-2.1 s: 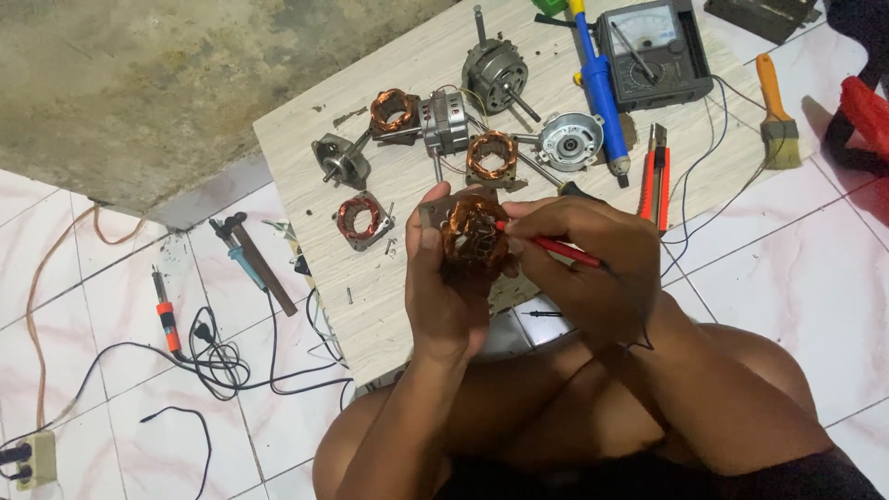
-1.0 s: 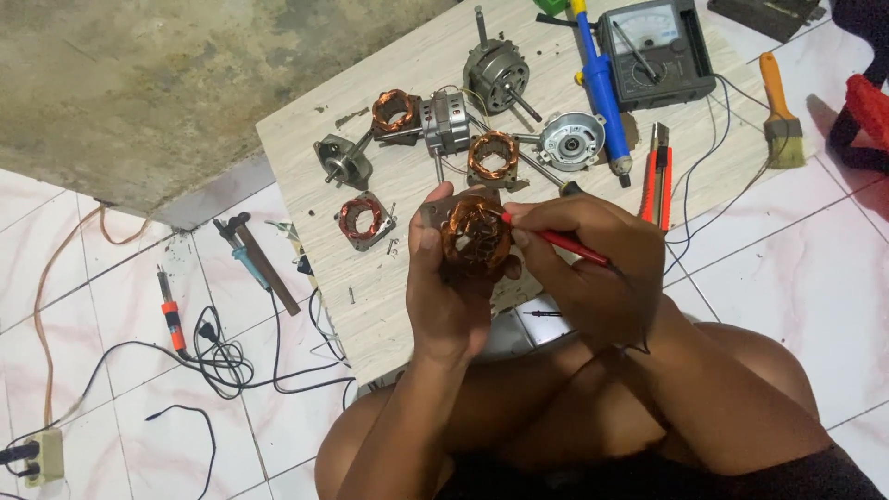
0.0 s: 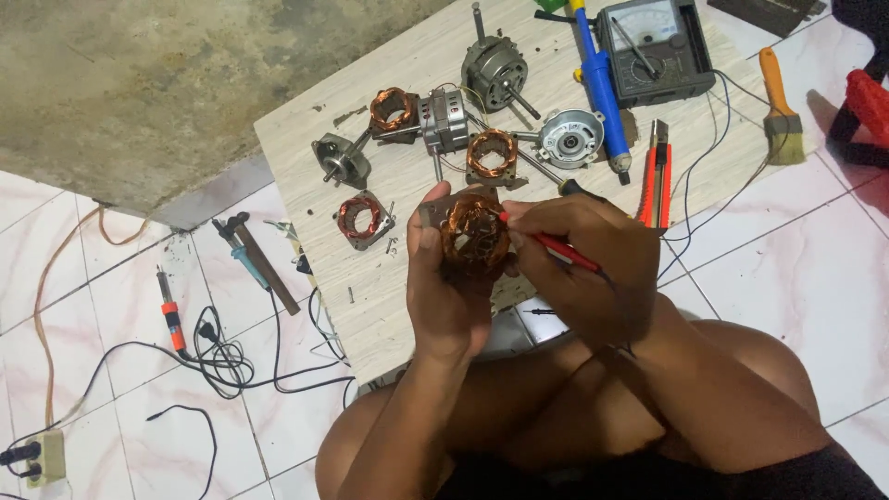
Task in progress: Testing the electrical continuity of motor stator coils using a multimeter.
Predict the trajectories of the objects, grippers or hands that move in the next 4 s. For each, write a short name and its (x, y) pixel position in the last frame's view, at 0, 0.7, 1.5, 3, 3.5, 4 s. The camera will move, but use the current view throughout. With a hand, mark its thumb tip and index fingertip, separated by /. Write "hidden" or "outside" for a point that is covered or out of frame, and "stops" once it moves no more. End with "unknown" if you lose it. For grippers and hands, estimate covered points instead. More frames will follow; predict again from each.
red multimeter probe: (553, 243) (558, 244) (546, 243) (547, 260) (548, 240) hidden
left hand: (430, 231)/(444, 187) (431, 229)/(441, 184) (428, 231)/(443, 186) (434, 248)/(430, 197) (476, 261)/(445, 211) (479, 257)/(443, 209)
right hand: (515, 229)/(516, 220) (517, 231)/(516, 225) (505, 240)/(504, 233) (501, 245)/(496, 227) (499, 240)/(503, 220) (507, 236)/(503, 220)

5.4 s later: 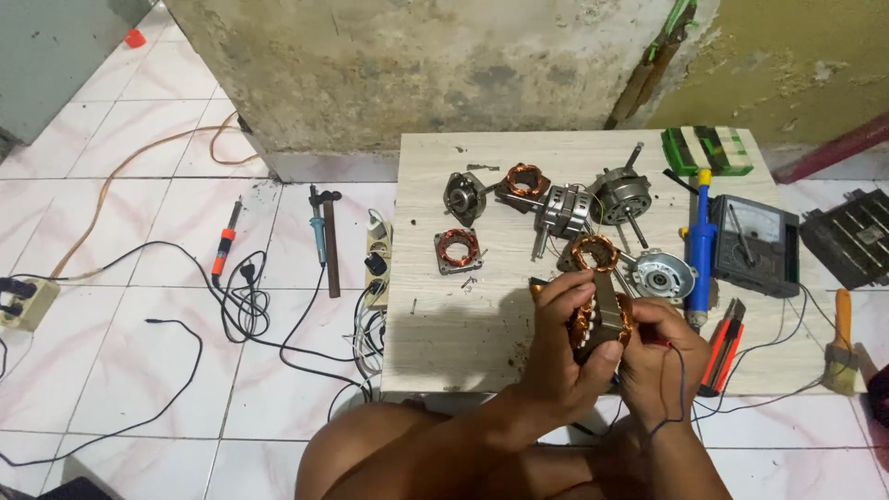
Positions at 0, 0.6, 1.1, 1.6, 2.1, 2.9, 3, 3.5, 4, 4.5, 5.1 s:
large stator with copper windings: (601, 317) (603, 319) (600, 315) (598, 313) (604, 319) (589, 320) (589, 320) (582, 315) (574, 312) (582, 326) (594, 328)
red multimeter probe: (658, 342) (656, 347) (654, 346) (653, 345) (654, 340) (649, 345) (645, 344) (641, 349) (643, 349) (646, 349) (655, 354)
left hand: (614, 342)/(591, 289) (615, 347)/(595, 293) (613, 342)/(591, 287) (613, 345)/(590, 283) (619, 347)/(594, 285) (604, 344)/(577, 290) (604, 344)/(577, 290) (595, 338)/(569, 285) (583, 337)/(562, 283) (595, 350)/(571, 294) (615, 357)/(582, 298)
right hand: (617, 320)/(619, 316) (617, 329)/(623, 322) (607, 322)/(613, 324) (608, 316)/(614, 319) (599, 318)/(619, 321) (599, 327)/(605, 327) (596, 325)/(604, 326) (599, 319)/(597, 318) (592, 328)/(591, 318) (601, 333)/(604, 334) (609, 317)/(615, 326)

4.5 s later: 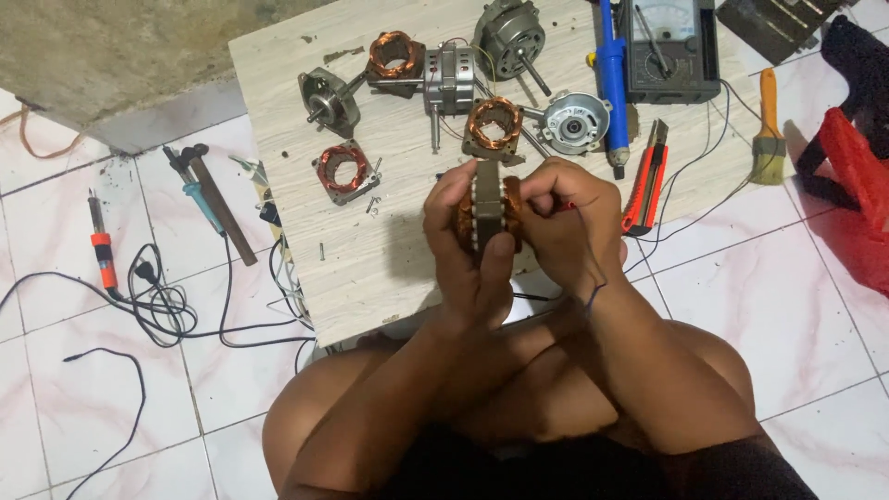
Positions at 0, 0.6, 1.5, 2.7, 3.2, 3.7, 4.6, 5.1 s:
large stator with copper windings: (488, 207) (498, 206) (487, 203) (491, 206) (490, 204) (486, 203) (491, 200) (471, 189)
left hand: (500, 234)/(457, 177) (521, 236)/(467, 179) (505, 231)/(454, 180) (514, 236)/(462, 186) (510, 238)/(459, 183) (501, 236)/(455, 179) (506, 229)/(464, 172) (483, 202)/(448, 158)
right hand: (516, 203)/(518, 205) (519, 184)/(526, 193) (513, 197)/(518, 187) (508, 187)/(516, 193) (505, 199)/(509, 200) (505, 196)/(509, 198) (512, 192)/(516, 193) (497, 195)/(503, 180)

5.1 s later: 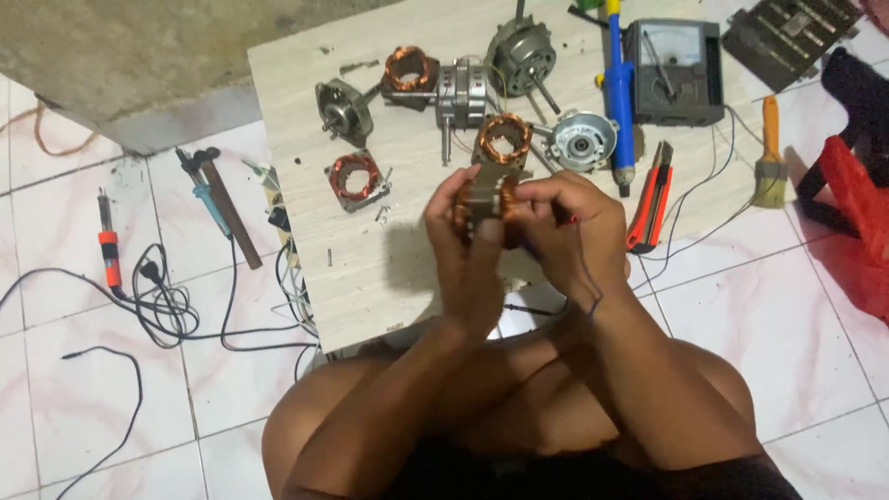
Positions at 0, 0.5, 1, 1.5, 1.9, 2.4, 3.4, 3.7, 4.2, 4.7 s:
large stator with copper windings: (486, 206) (461, 204) (454, 199) (400, 228) (438, 262) (455, 235) (529, 204) (454, 192) (491, 173) (499, 191)
red multimeter probe: (568, 219) (578, 242) hidden hidden hidden hidden hidden (662, 280) (603, 192) (596, 233)
left hand: (498, 219)/(465, 175) (407, 193)/(446, 149) (406, 196)/(444, 156) (370, 238)/(396, 195) (407, 265)/(420, 255) (419, 247)/(436, 217) (396, 217)/(394, 179) (426, 207)/(446, 156) (455, 196)/(468, 136) (462, 214)/(474, 141)
right hand: (510, 212)/(517, 198) (502, 232)/(513, 189) (572, 200)/(593, 171) (772, 295)/(722, 284) (742, 329)/(713, 327) (695, 344)/(683, 336) unknown

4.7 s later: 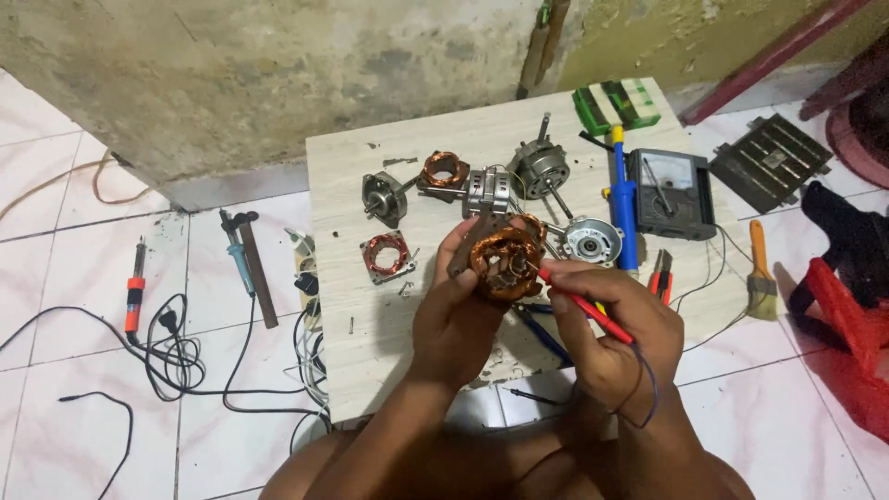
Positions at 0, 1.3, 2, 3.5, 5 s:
large stator with copper windings: (504, 262) (533, 268) (519, 263) (480, 262) (507, 264)
red multimeter probe: (590, 308) (597, 277) (580, 288) (546, 268) (565, 270)
left hand: (470, 278)/(485, 218) (486, 272)/(486, 243) (519, 283)/(525, 268) (484, 259)/(490, 261) (498, 281)/(511, 278)
right hand: (555, 304)/(561, 288) (519, 304)/(576, 253) (514, 295)/(554, 265) (505, 313)/(525, 253) (545, 284)/(544, 248)

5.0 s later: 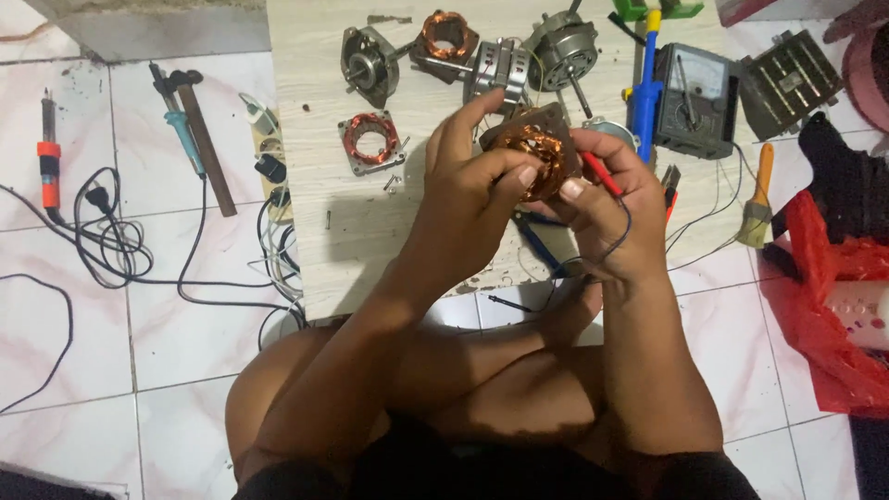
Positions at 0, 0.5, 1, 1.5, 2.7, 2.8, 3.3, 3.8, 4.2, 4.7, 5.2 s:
large stator with copper windings: (533, 153) (527, 163) (527, 155) (526, 158) (529, 166) (529, 161) (532, 156) (535, 160) (530, 165) (525, 164) (530, 170)
left hand: (529, 171)/(540, 171) (536, 192)/(536, 185) (532, 185)/(528, 176) (537, 188)/(536, 188) (541, 192)/(543, 188) (544, 189)/(543, 186) (541, 186)/(546, 185) (541, 187)/(547, 185) (536, 194)/(541, 186) (537, 192)/(535, 177) (541, 196)/(538, 201)
right hand: (572, 184)/(574, 140) (569, 196)/(571, 144) (568, 195)/(577, 138) (564, 198)/(581, 142) (567, 204)/(581, 145) (569, 203)/(579, 144) (569, 204)/(575, 144) (579, 202)/(578, 147) (577, 202)/(571, 149) (562, 205)/(566, 148) (572, 212)/(577, 158)

